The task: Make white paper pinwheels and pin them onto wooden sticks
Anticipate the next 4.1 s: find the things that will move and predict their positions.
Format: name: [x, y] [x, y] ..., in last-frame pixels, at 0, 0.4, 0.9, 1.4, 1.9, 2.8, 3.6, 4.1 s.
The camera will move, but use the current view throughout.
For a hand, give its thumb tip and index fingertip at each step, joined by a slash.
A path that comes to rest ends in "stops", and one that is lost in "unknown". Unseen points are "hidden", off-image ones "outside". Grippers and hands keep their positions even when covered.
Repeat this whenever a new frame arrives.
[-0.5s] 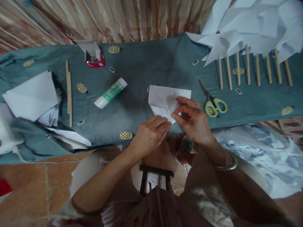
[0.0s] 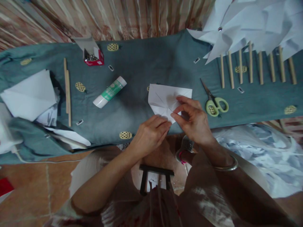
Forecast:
left hand: [169, 129]/[172, 126] [169, 130]/[172, 125] [169, 129]/[172, 126] [169, 129]/[171, 127] [160, 120]/[164, 118] [173, 132]/[174, 126] [155, 122]/[159, 113] [168, 130]/[169, 127]
right hand: [172, 113]/[173, 113] [172, 114]/[173, 113] [173, 117]/[165, 112] [170, 118]/[160, 113] [185, 95]/[184, 82] [188, 112]/[185, 107] [190, 115]/[184, 109] [192, 119]/[183, 114]

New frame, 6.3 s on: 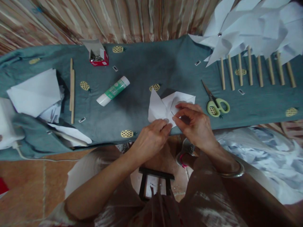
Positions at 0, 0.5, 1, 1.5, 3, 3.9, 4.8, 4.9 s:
white paper sheet folded into a pinwheel: [168, 110] [168, 110] [168, 109] [168, 107] [169, 109] [175, 113] [172, 111] [172, 111]
left hand: [170, 132]/[171, 128] [170, 131]/[171, 128] [169, 131]/[171, 127] [168, 132]/[169, 130] [174, 137]/[173, 128] [171, 138]/[171, 136] [173, 137]/[177, 132] [173, 137]/[177, 133]
right hand: [176, 117]/[175, 120] [176, 118]/[175, 117] [176, 120]/[168, 114] [170, 121]/[162, 113] [191, 114]/[189, 111] [186, 123]/[184, 123] [179, 119]/[180, 121] [179, 119]/[180, 121]

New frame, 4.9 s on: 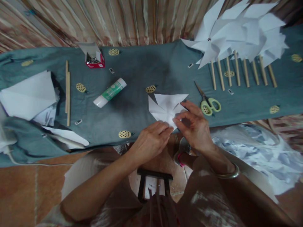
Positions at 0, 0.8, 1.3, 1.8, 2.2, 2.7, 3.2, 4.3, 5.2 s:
left hand: [169, 136]/[173, 132] [170, 136]/[174, 132] [170, 136]/[174, 132] [171, 137]/[174, 133] [171, 137]/[173, 133] [151, 111]/[151, 109] [156, 100]/[156, 102] [170, 114]/[168, 114] [170, 113]/[166, 116]
right hand: [175, 119]/[175, 121] [175, 119]/[175, 120] [177, 120]/[174, 120] [176, 121]/[172, 118] [175, 122]/[167, 115] [177, 123]/[165, 115] [178, 122]/[168, 118] [177, 123]/[167, 114] [176, 122]/[167, 115]

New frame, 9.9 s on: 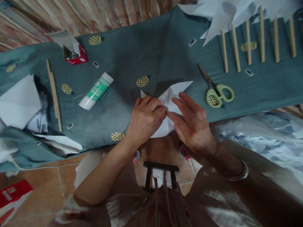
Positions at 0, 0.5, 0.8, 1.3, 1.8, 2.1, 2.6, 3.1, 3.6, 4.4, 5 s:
white paper sheet folded into a pinwheel: [167, 110] [166, 110] [166, 110] [165, 110] [163, 111] [162, 110] [162, 111] [155, 109] [148, 114] [148, 114] [155, 110]
left hand: [166, 111]/[165, 112] [167, 112]/[165, 112] [166, 113]/[166, 112] [146, 101]/[151, 96] [134, 112]/[139, 107] [139, 116]/[137, 103] [155, 114]/[158, 108] [163, 120]/[155, 107] [155, 117]/[151, 106] [154, 116]/[150, 106] [154, 115]/[149, 105]
right hand: [173, 121]/[161, 109] [173, 121]/[161, 108] [172, 121]/[159, 110] [171, 124]/[161, 115] [169, 128]/[163, 117] [172, 118]/[163, 117] [173, 115]/[162, 114] [155, 134]/[153, 111] [152, 147]/[148, 115] [151, 146]/[146, 119] [170, 111]/[170, 89]

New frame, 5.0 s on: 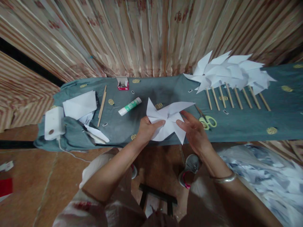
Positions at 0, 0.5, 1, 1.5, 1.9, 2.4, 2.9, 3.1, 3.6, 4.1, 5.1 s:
white paper sheet folded into a pinwheel: [168, 120] [168, 126] [169, 127] [167, 126] [164, 127] [161, 122] [158, 113] [154, 113] [110, 99] [99, 99] [106, 98]
left hand: [168, 121]/[164, 117] [171, 127]/[167, 123] [171, 130]/[168, 120] [167, 128]/[165, 119] [164, 129]/[162, 120] [162, 123]/[159, 117] [158, 114]/[155, 110] [155, 113]/[153, 109] [110, 100]/[109, 97] [99, 100]/[97, 95] [105, 98]/[104, 94]
right hand: [176, 120]/[177, 111] [169, 125]/[174, 120] [167, 126]/[171, 117] [165, 128]/[166, 123] [163, 129]/[163, 124] [162, 123]/[164, 118] [175, 106]/[169, 108] [175, 105]/[169, 107] [139, 96]/[137, 97] [122, 85]/[121, 85] [124, 84]/[123, 87]

